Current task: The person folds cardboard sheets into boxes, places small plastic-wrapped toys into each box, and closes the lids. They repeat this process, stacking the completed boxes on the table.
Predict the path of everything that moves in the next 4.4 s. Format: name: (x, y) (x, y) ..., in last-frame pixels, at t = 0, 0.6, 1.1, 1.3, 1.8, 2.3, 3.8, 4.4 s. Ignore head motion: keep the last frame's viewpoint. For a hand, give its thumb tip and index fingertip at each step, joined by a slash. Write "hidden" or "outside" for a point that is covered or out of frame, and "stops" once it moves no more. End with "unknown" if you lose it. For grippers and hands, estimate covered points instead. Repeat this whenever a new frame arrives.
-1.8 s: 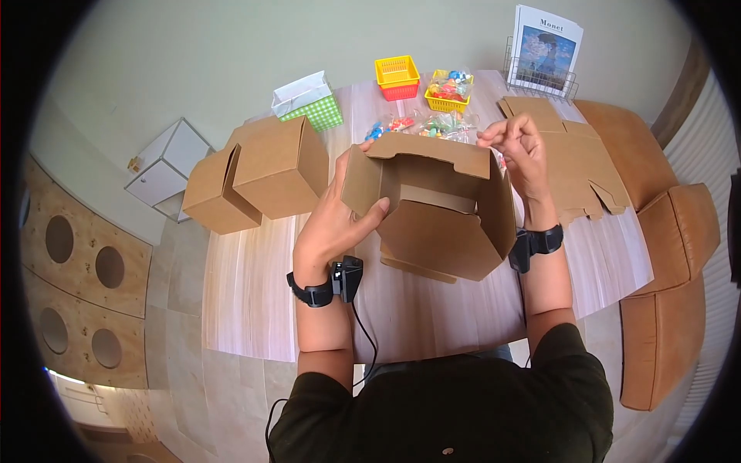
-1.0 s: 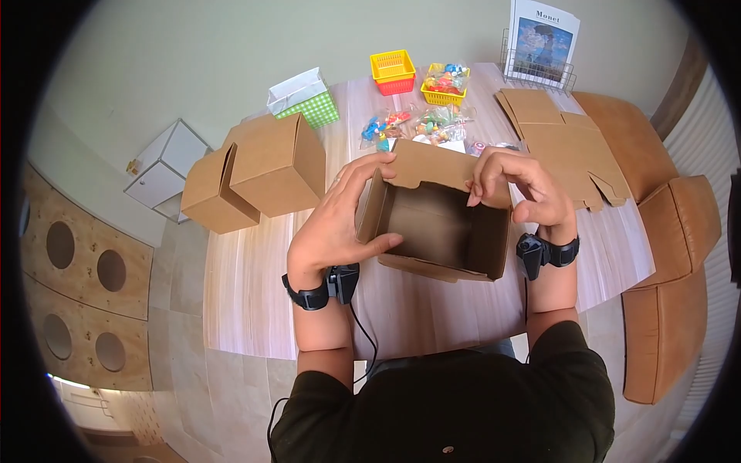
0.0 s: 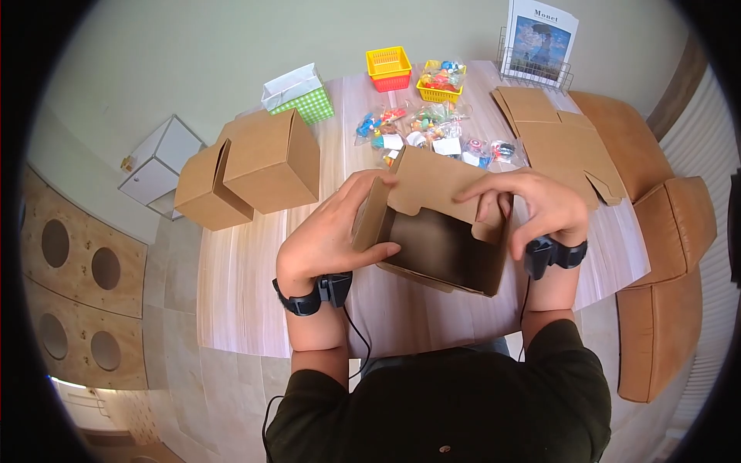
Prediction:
brown cardboard box: (440, 222) (446, 220) (441, 219) (439, 217) (443, 222) (444, 221) (377, 130) (380, 171)
left hand: (389, 259)/(393, 180) (421, 236)/(428, 171) (402, 236)/(396, 225) (404, 220)/(407, 190) (417, 236)/(419, 167) (416, 231)/(413, 162) (293, 142)/(315, 144) (283, 143)/(300, 137)
right hand: (510, 263)/(479, 217) (464, 239)/(442, 183) (464, 226)/(441, 170) (466, 210)/(446, 168) (451, 226)/(442, 156) (452, 224)/(441, 155) (443, 167)/(458, 166) (466, 147)/(460, 126)

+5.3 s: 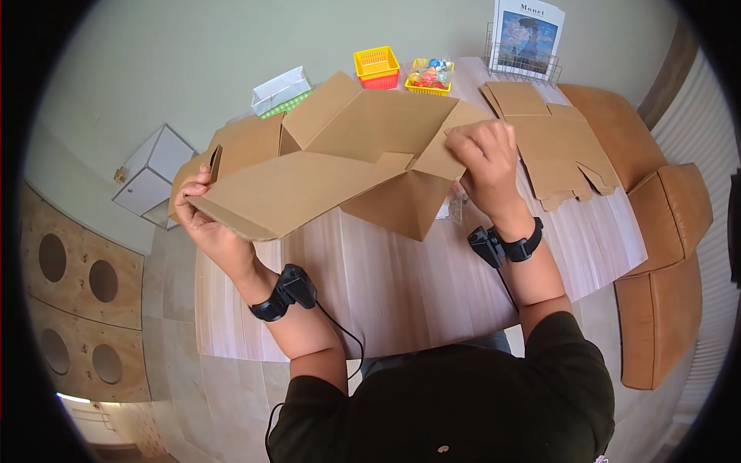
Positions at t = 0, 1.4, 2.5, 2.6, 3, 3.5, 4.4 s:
brown cardboard box: (370, 162) (359, 176) (356, 179) (356, 181) (357, 202) (384, 211) (392, 208)
bagged blue toy with white label: hidden (463, 157) (369, 209) stops
bagged black and red toy: hidden hidden hidden hidden hidden (425, 168) (435, 227)
left hand: (233, 189)/(200, 179) (258, 155)/(267, 148) (273, 155)/(276, 146) (272, 154)/(273, 148) (263, 157)/(281, 146) (288, 143)/(315, 137) (355, 170)/(301, 132)
right hand: (452, 151)/(443, 139) (466, 157)/(466, 147) (436, 166)/(440, 161) (432, 202)/(428, 178) (444, 192)/(437, 174) (433, 182)/(426, 152) (414, 179)/(414, 120)

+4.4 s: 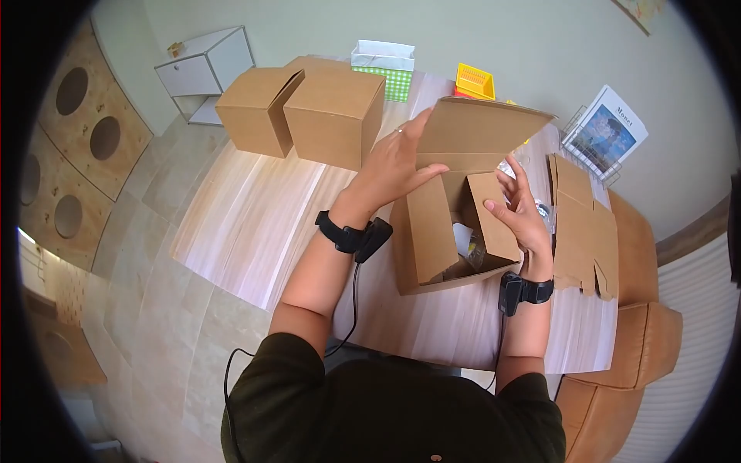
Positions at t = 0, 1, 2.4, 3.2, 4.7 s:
brown cardboard box: (457, 220) (465, 221) (449, 197) (458, 159) (247, 59)
left hand: (447, 169)/(430, 109) (407, 186)/(433, 176) (414, 233)/(448, 184) (398, 203)/(423, 119) (271, 53)/(236, 32)
right hand: (484, 205)/(507, 156) (524, 296)/(498, 211) (464, 258)/(452, 194) (467, 235)/(469, 200) (324, 142)/(319, 97)

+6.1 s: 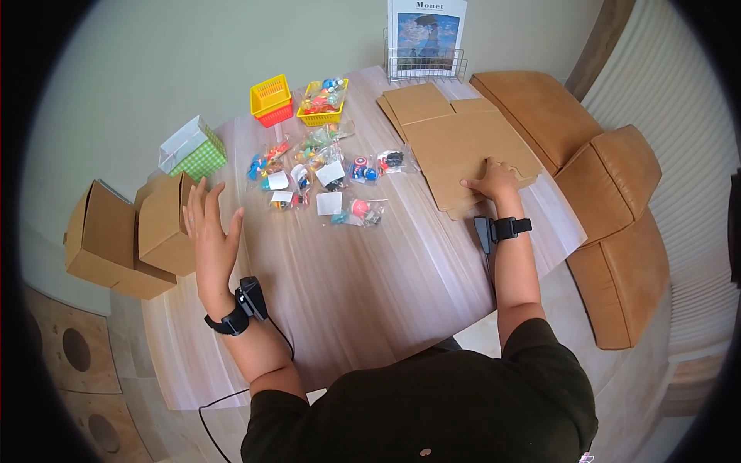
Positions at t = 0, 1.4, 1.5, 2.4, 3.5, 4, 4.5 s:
brown cardboard box: (461, 145) (186, 227) (182, 255) (216, 230) (211, 287) (238, 250) (247, 248)
left hand: (237, 211)/(219, 185) (264, 219)/(183, 179) (260, 214)/(163, 191) (245, 226)/(192, 192) (228, 276)/(192, 199) (234, 227)/(220, 169) (225, 241)/(242, 196)
right hand: (462, 186)/(490, 163) (319, 222)/(290, 214) (304, 267)/(276, 262) (307, 226)/(293, 223) (328, 243)/(322, 204) (330, 178)/(322, 170) (352, 169)/(375, 138)

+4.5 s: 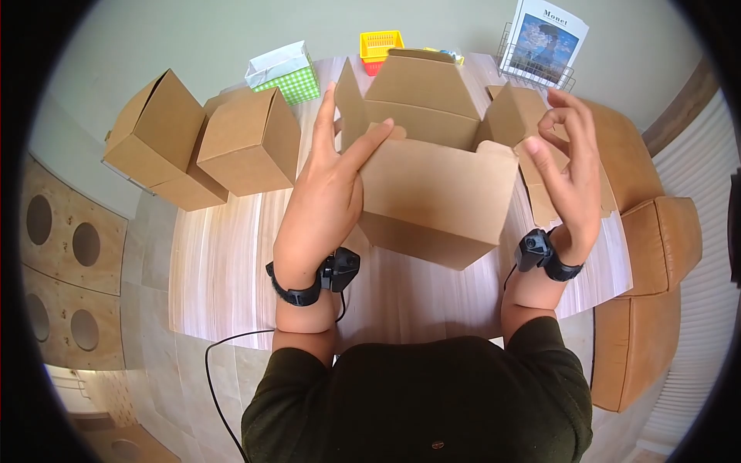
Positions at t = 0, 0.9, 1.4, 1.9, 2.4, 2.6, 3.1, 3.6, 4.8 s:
brown cardboard box: (434, 174) (436, 172) (436, 163) (431, 160) (425, 163) (411, 163) (396, 162) (397, 157) (398, 171)
left hand: (341, 165)/(387, 122) (388, 165)/(362, 156) (376, 145)/(361, 157) (379, 144)/(377, 103) (433, 151)/(434, 135) (403, 153)/(392, 142) (351, 118)/(328, 69) (357, 141)/(354, 99) (365, 134)/(359, 115)
right hand: (519, 141)/(541, 121) (511, 151)/(513, 130) (508, 145)/(524, 125) (485, 158)/(507, 128) (501, 131)/(492, 105) (524, 138)/(513, 135) (426, 182)/(419, 157) (440, 139)/(458, 83) (434, 158)/(426, 139)

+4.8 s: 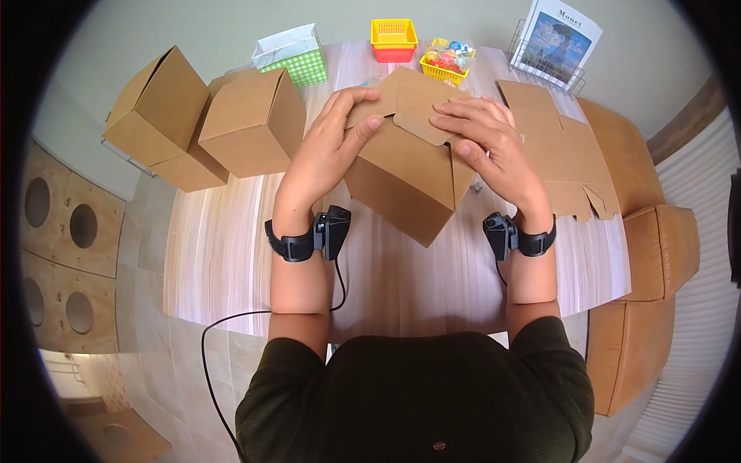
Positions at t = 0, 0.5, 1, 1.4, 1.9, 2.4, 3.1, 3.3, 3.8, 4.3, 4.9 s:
brown cardboard box: (411, 156) (419, 152) (425, 140) (434, 136) (386, 110) (375, 127) (377, 133) (371, 136) (381, 148) (395, 163) (395, 155)
bagged pink toy: hidden hidden hidden hidden (473, 176) (464, 167) (431, 155) (373, 197) (373, 197) (373, 197) hidden
bagged teal and yellow toy: hidden hidden hidden hidden (456, 167) (456, 167) (456, 167) (456, 167) (464, 133) (416, 162) (348, 222)
left hand: (379, 117)/(373, 97) (380, 165)/(370, 100) (360, 133)/(350, 101) (337, 104)/(319, 83) (333, 89)/(292, 75) (317, 113)/(295, 86) (309, 127)/(306, 103) (294, 130)/(285, 108) (307, 135)/(307, 106) (328, 145)/(325, 111) (330, 135)/(319, 107)
right hand: (449, 145)/(441, 126) (474, 131)/(472, 88) (529, 120)/(521, 76) (538, 141)/(510, 72) (447, 137)/(446, 119) (471, 178)/(463, 153) (465, 125)/(469, 98) (453, 125)/(454, 111) (470, 138)/(462, 120) (424, 187)/(408, 150) (454, 105)/(452, 78)

